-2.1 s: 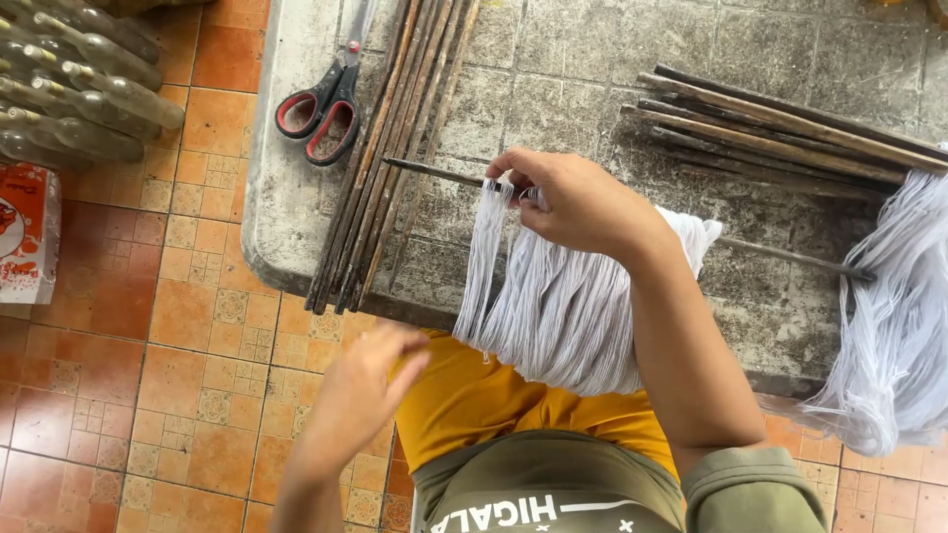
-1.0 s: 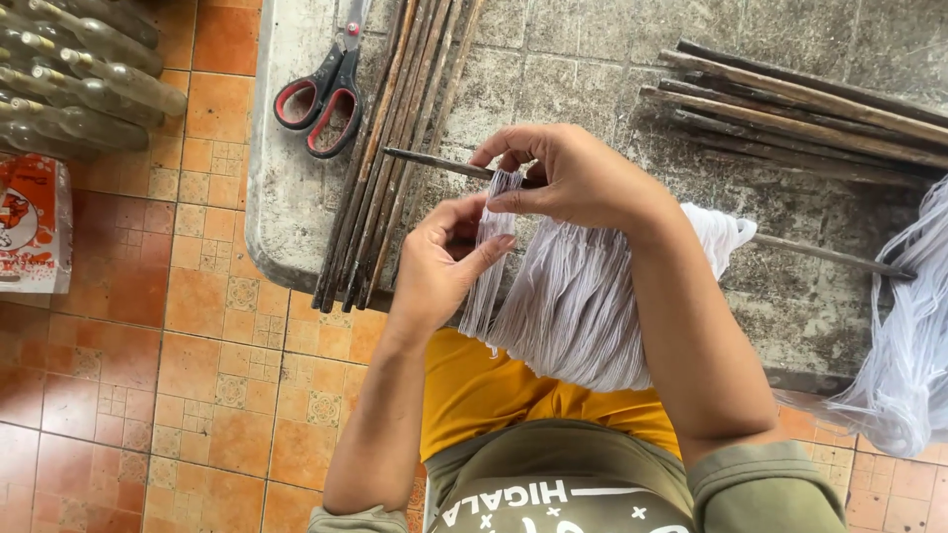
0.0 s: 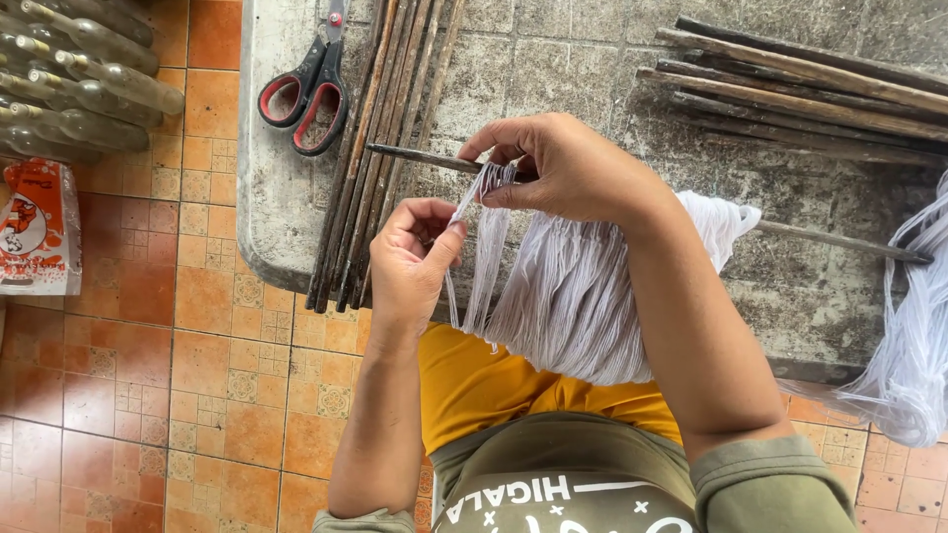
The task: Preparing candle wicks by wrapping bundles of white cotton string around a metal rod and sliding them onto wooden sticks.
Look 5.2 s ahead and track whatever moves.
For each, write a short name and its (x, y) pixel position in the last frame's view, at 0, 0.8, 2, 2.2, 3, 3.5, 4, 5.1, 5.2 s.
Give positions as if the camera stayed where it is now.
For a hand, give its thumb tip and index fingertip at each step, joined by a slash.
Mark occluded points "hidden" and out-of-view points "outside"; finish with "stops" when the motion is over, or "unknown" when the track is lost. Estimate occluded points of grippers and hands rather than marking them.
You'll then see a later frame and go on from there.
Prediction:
left hand: (464, 221)/(455, 212) (486, 225)/(476, 220) (459, 219)/(469, 193) (487, 223)/(479, 221) (479, 209)/(462, 207) (487, 230)/(484, 201) (480, 219)/(480, 222) (471, 222)/(468, 189) (485, 224)/(472, 188)
right hand: (489, 195)/(463, 156) (493, 202)/(467, 156) (491, 200)/(468, 153) (489, 200)/(470, 152) (495, 215)/(476, 148) (493, 209)/(472, 159) (505, 209)/(478, 164) stops

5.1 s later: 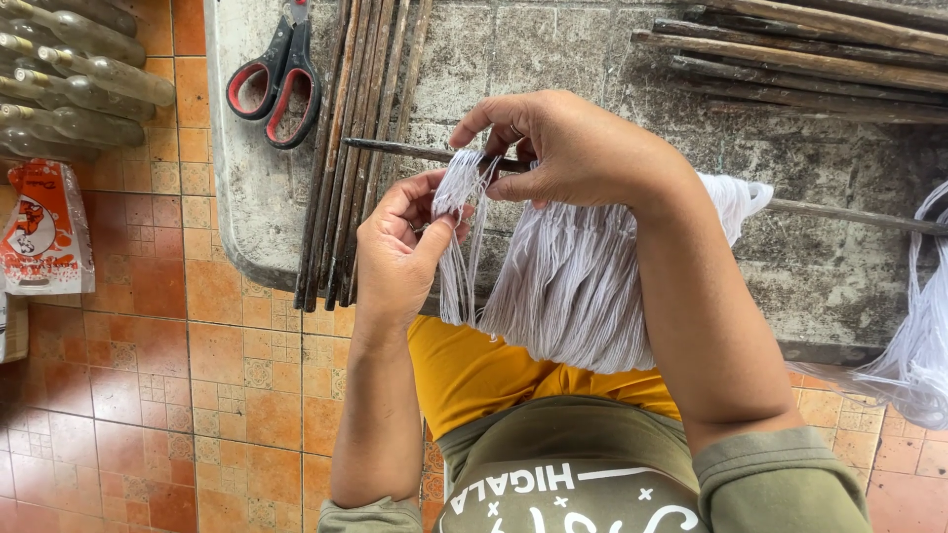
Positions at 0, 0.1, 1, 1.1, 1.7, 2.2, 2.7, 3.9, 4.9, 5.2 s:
dark metal rod: (652, 187) (652, 187) (653, 188) (652, 189) (638, 196) (635, 208) (638, 204) (651, 208) (636, 213) (649, 201)
large bundle of white cotton string: (584, 275) (584, 275) (584, 278) (583, 278) (577, 294) (571, 305) (571, 299) (581, 300) (572, 307) (580, 294)
small bundle of white wick strings: (459, 235) (460, 235) (463, 238) (453, 239) (454, 285) (442, 257) (447, 252) (438, 254) (448, 265) (458, 249)
left hand: (453, 213)/(448, 177) (468, 215)/(452, 176) (474, 216)/(481, 198) (447, 222)/(469, 191) (456, 453)/(476, 432) (426, 235)/(440, 213) (420, 242)/(411, 198) (423, 258)/(429, 261) (418, 278)/(397, 226) (491, 240)/(457, 186)
right hand: (492, 193)/(454, 152) (492, 195)/(456, 151) (500, 203)/(454, 154) (506, 190)/(484, 159) (510, 201)/(483, 186) (469, 218)/(460, 213) (489, 210)/(476, 206) (469, 223)/(468, 221) (439, 213)/(447, 188) (464, 188)/(460, 177)

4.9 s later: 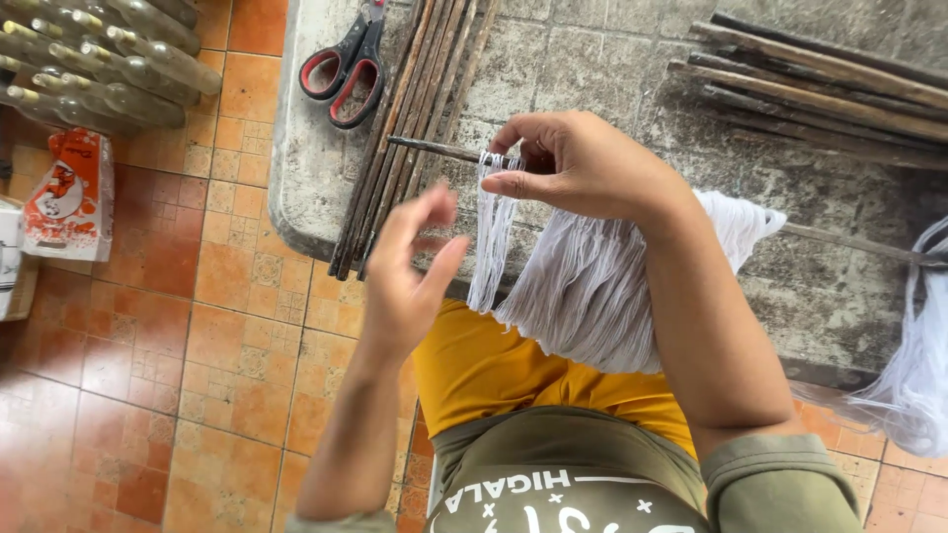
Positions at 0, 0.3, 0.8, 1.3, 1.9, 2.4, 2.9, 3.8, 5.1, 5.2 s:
left hand: (463, 239)/(450, 191) (528, 219)/(502, 170) (496, 213)/(488, 201) (491, 211)/(484, 183) (492, 200)/(481, 189) (495, 206)/(489, 191) (504, 200)/(495, 204) (508, 200)/(498, 201) (463, 140)/(452, 96) (480, 130)/(456, 87)
right hand: (491, 182)/(498, 164) (511, 168)/(508, 160) (492, 188)/(484, 149) (498, 189)/(479, 145) (499, 185)/(485, 143) (511, 182)/(498, 143) (514, 193)/(498, 140) (522, 187)/(504, 144) (536, 187)/(549, 168) (536, 189)/(548, 172)

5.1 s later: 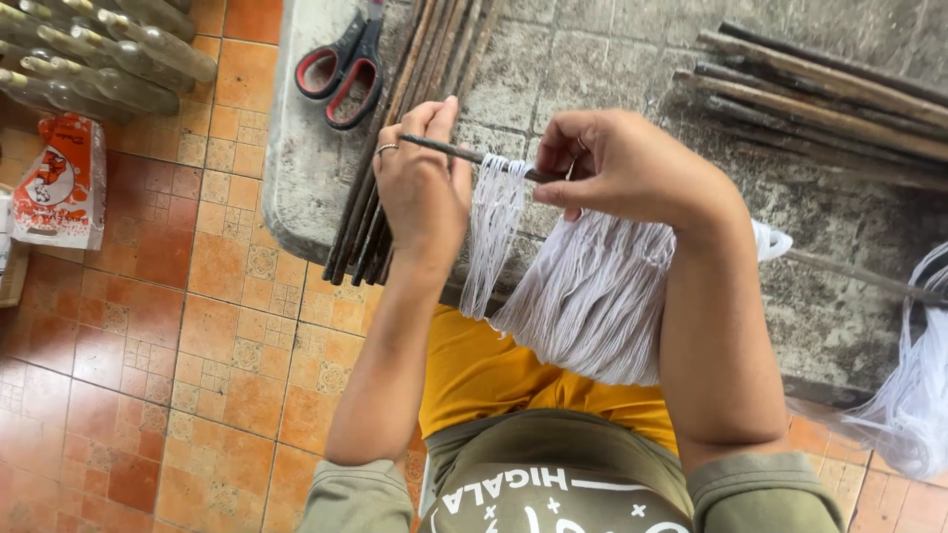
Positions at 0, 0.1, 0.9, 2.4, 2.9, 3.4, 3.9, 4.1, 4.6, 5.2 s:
dark metal rod: (674, 221) (676, 221) (664, 222) (659, 219) (616, 220) (661, 231) stops
large bundle of white cotton string: (604, 292) (606, 293) (604, 290) (602, 292) (583, 302) (595, 278) stops
small bundle of white wick strings: (490, 235) (491, 237) (487, 249) (493, 245) (476, 250) (418, 260) outside outside outside outside
brown wooden stick: hidden hidden (129, 184) (216, 216) (456, 225) (281, 297) outside outside outside outside
left hand: (459, 147)/(449, 103) (477, 137)/(453, 93) (214, 193)/(227, 173) (315, 203)/(301, 177) (444, 240)/(449, 219) (367, 269)/(376, 259) outside outside outside outside
right hand: (534, 201)/(547, 182) (533, 203)/(545, 187) (535, 218)/(522, 196) (538, 208)/(510, 185) (498, 214)/(456, 188) (469, 281)/(433, 131) outside outside/(906, 532) outside outside

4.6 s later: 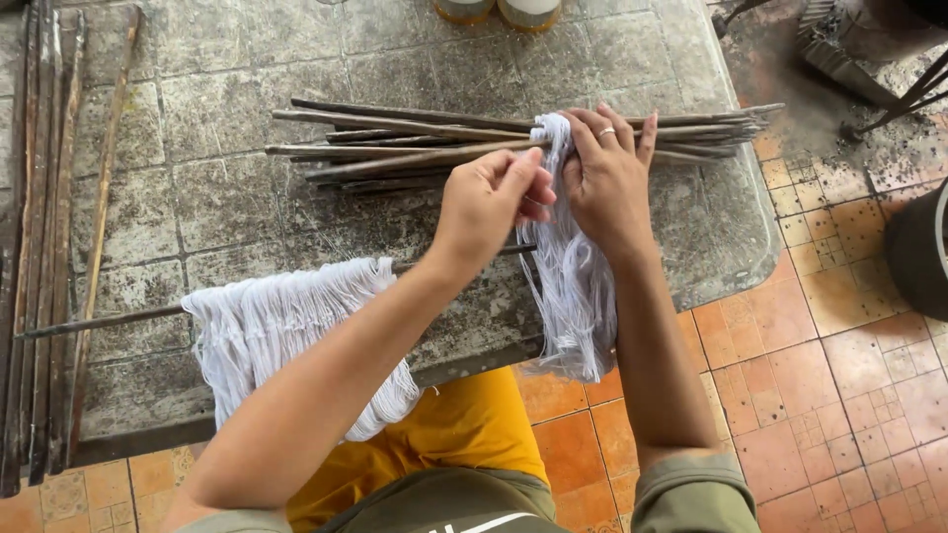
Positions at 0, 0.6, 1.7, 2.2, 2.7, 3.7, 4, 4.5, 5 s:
dark metal rod: (281, 290) (281, 290) (292, 293) (226, 307) (245, 301) (280, 293) (278, 298) (259, 299) (263, 301)
large bundle of white cotton string: (293, 338) (293, 338) (302, 366) (269, 371) (281, 370) (299, 374) (298, 378) (275, 374) (279, 371)
small bundle of white wick strings: (570, 237) (550, 229) (550, 229) hidden hidden hidden hidden hidden hidden
small bundle of white wick strings: hidden hidden hidden hidden (154, 362) (167, 416) (135, 407) (118, 367) (122, 365)
brown wooden stick: (533, 144) (520, 138) (311, 176) (311, 176) (311, 176) (311, 176) (311, 176) hidden hidden
left hand: (539, 151)/(550, 183) (497, 208)/(499, 141) (143, 365)/(138, 341) (151, 350)/(137, 329) (182, 345)/(169, 330) outside outside/(128, 489) (136, 375)/(110, 337) (140, 352)/(137, 357)
right hand: (573, 159)/(558, 115) (551, 194)/(577, 119) (199, 336)/(195, 304) (125, 348)/(136, 312) (170, 328)/(142, 309) (168, 323)/(137, 308) (161, 324)/(128, 309) (86, 327)/(91, 294) (97, 340)/(90, 300)

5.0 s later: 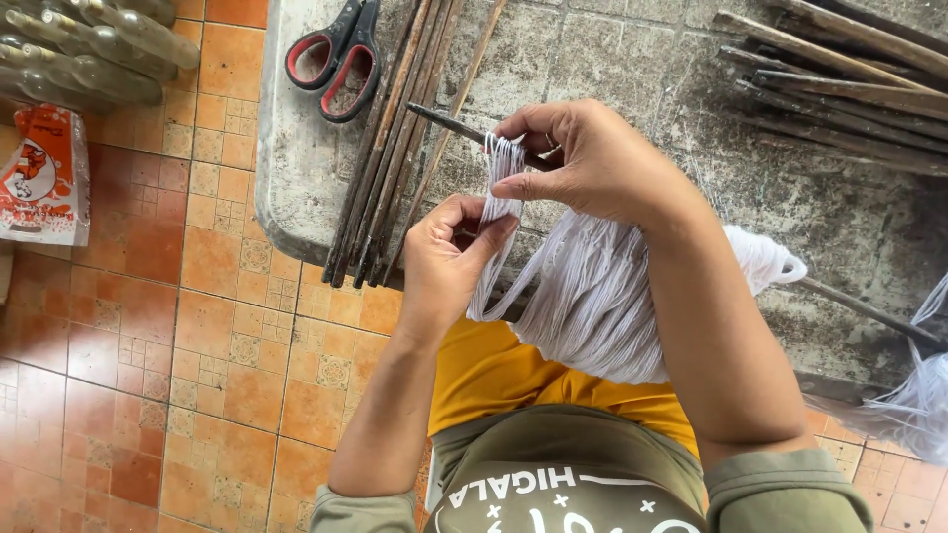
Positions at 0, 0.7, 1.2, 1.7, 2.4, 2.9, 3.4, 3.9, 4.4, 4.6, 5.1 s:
left hand: (512, 220)/(506, 223) (502, 207)/(485, 198) (489, 207)/(485, 207) (474, 195)/(452, 183) (494, 206)/(491, 200) (510, 210)/(501, 192) (492, 203)/(487, 215) (505, 210)/(480, 212) (496, 208)/(481, 185) (511, 217)/(494, 185) (498, 209)/(486, 200)
right hand: (494, 194)/(488, 145) (505, 192)/(494, 147) (498, 197)/(492, 146) (513, 189)/(499, 145) (516, 197)/(502, 141) (513, 190)/(501, 144) (517, 192)/(508, 147) stops

